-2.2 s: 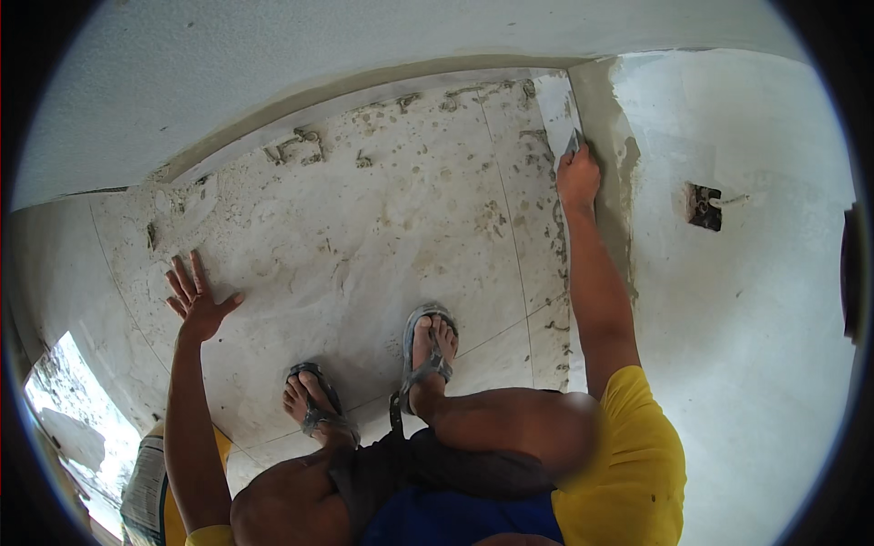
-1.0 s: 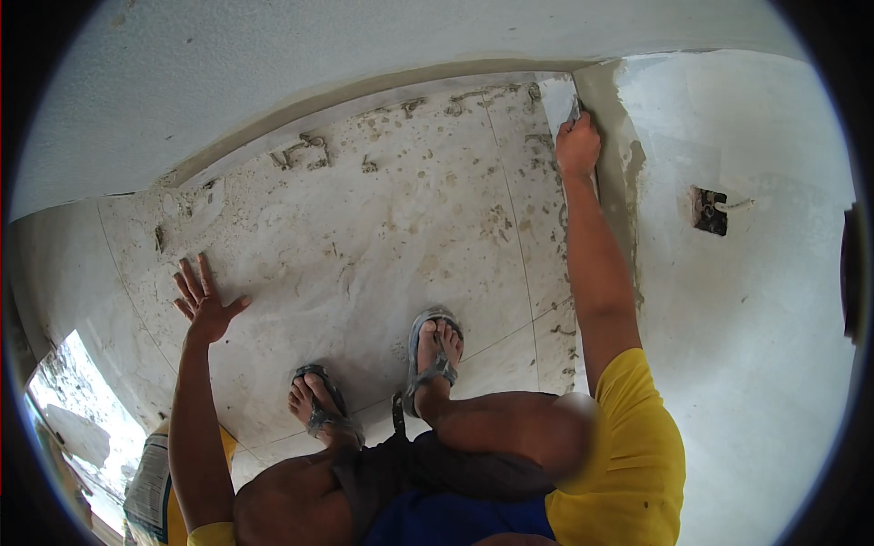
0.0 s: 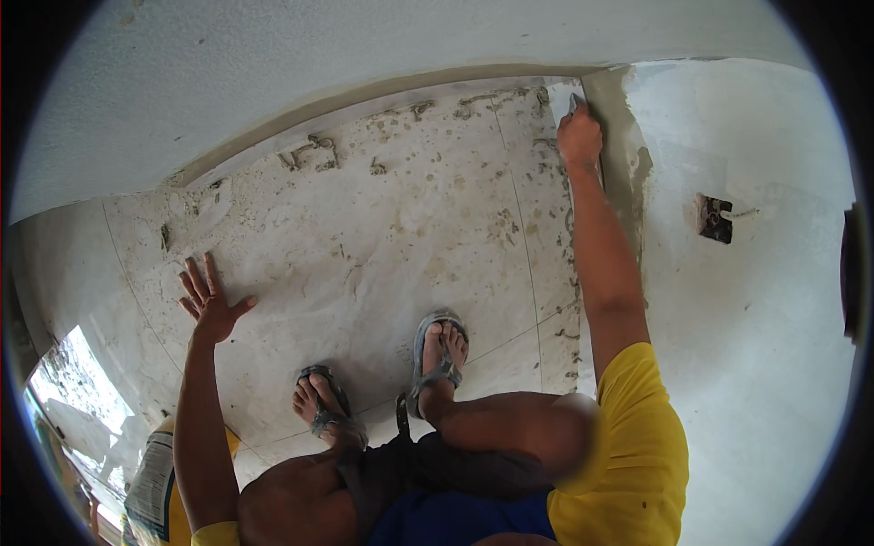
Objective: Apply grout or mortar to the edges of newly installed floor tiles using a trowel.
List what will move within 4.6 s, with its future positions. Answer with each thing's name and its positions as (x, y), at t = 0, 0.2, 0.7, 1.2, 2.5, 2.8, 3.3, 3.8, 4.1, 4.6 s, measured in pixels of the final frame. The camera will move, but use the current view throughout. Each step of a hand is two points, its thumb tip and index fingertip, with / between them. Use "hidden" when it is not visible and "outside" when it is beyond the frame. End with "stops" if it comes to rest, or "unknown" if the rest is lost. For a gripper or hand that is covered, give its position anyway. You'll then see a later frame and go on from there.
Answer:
small metal trowel: (574, 104) (583, 112) (575, 91) (581, 92) (572, 92) (569, 94) (568, 97) (570, 94) (568, 88) (557, 126)
right hand: (571, 118)/(579, 116) (577, 123)/(586, 118) (572, 102)/(580, 101) (577, 101)/(585, 99) (570, 103)/(575, 102) (568, 102)/(573, 100) (565, 105)/(569, 105) (570, 104)/(571, 103) (565, 100)/(564, 100) (556, 142)/(557, 137)

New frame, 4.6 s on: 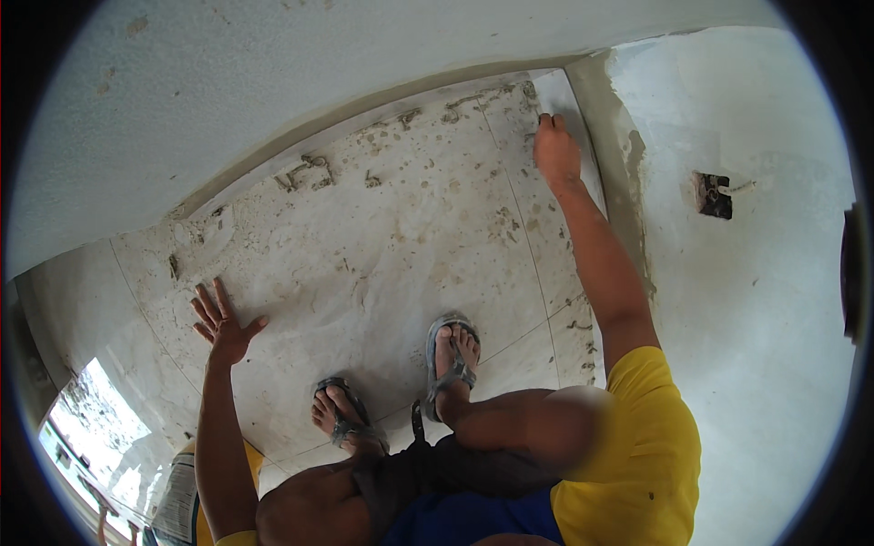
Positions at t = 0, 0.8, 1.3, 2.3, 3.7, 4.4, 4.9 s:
small metal trowel: (545, 119) (560, 225) (593, 298) (600, 289) (595, 240) (596, 229) (595, 227)
right hand: (545, 134)/(546, 129) (550, 235)/(559, 226) (591, 307)/(597, 303) (598, 297)/(607, 293) (588, 252)/(596, 247) (591, 239)/(599, 235) (590, 238)/(598, 233)

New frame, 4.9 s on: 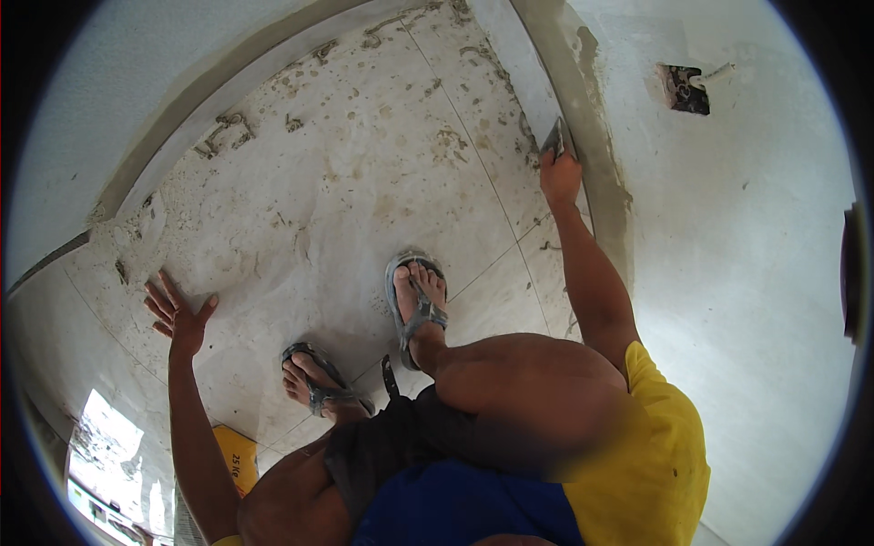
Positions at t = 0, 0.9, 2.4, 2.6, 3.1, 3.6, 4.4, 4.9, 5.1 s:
small metal trowel: (554, 139) (532, 85) (491, 42) (466, 55) (529, 70) (474, 26) (444, 167) (552, 269) (562, 273)
right hand: (550, 151)/(559, 146) (528, 98)/(535, 98) (489, 54)/(494, 50) (468, 74)/(472, 70) (525, 86)/(533, 88) (480, 35)/(481, 37) (463, 194)/(460, 183) (557, 292)/(562, 283) (557, 289)/(563, 280)

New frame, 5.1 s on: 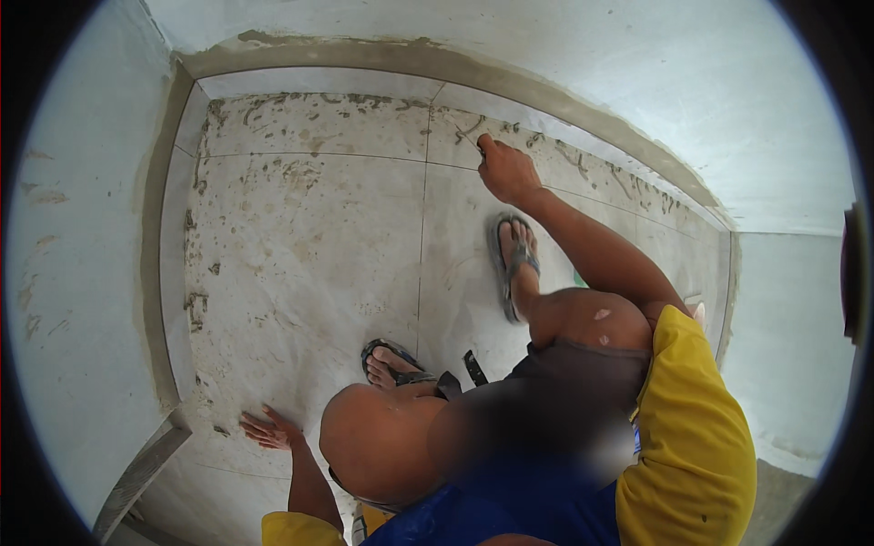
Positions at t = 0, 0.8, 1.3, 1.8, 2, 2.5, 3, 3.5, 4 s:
small metal trowel: (477, 145) (476, 116) (469, 109) (515, 143) (520, 121) (506, 118) (472, 100) (465, 98) (463, 111)
left hand: (261, 406)/(239, 414) (401, 362)/(368, 332) (390, 370)/(366, 336) (398, 365)/(367, 335) (399, 365)/(370, 334) (402, 364)/(372, 335) (401, 365)/(373, 335) (401, 365)/(372, 336) (395, 369)/(368, 337)
right hand: (487, 160)/(486, 148) (470, 123)/(486, 115) (470, 113)/(486, 112) (521, 149)/(519, 147) (530, 137)/(528, 130) (512, 129)/(511, 121) (480, 119)/(480, 110) (477, 115)/(472, 108) (470, 127)/(469, 118)

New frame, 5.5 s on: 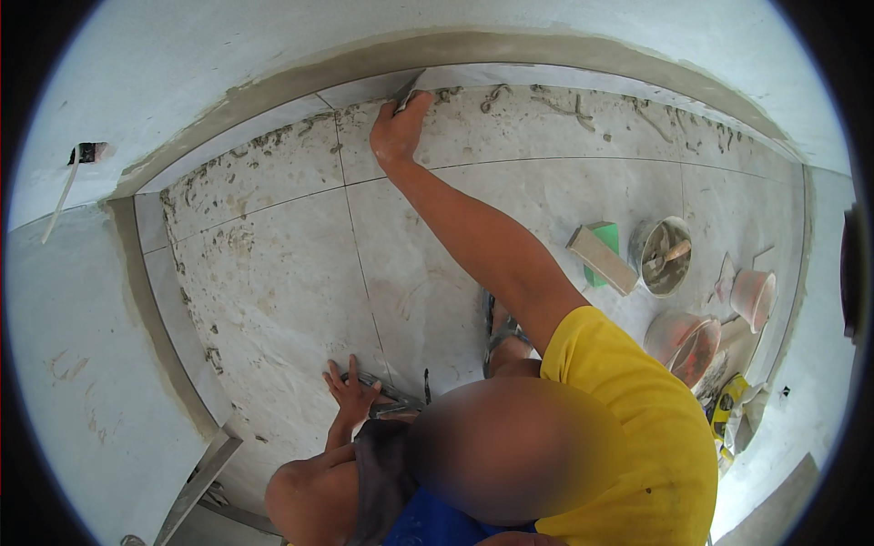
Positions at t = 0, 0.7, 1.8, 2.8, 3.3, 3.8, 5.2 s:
small metal trowel: (407, 91) (432, 85) (485, 85) (519, 83) (549, 83) (556, 87) (567, 86)
right hand: (390, 103)/(408, 96) (414, 92)/(432, 89) (483, 82)/(496, 86) (521, 77)/(532, 81) (555, 79)/(567, 85) (563, 85)/(578, 88) (571, 82)/(582, 81)

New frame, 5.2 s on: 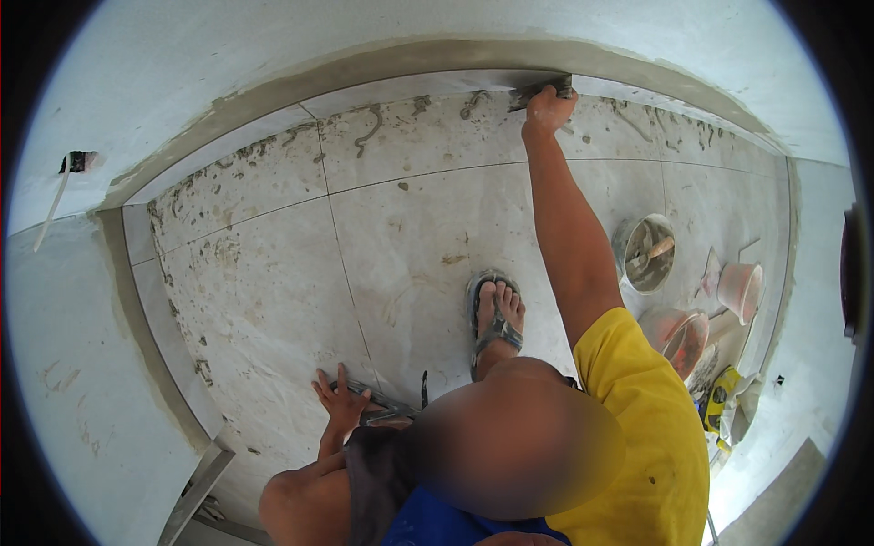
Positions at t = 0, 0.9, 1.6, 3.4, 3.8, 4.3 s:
small metal trowel: (544, 90) (546, 91) (461, 97) (443, 97) (453, 94) (482, 95)
right hand: (547, 86)/(558, 84) (552, 88)/(560, 85) (464, 93)/(475, 85) (447, 94)/(461, 84) (455, 91)/(468, 84) (494, 88)/(502, 82)

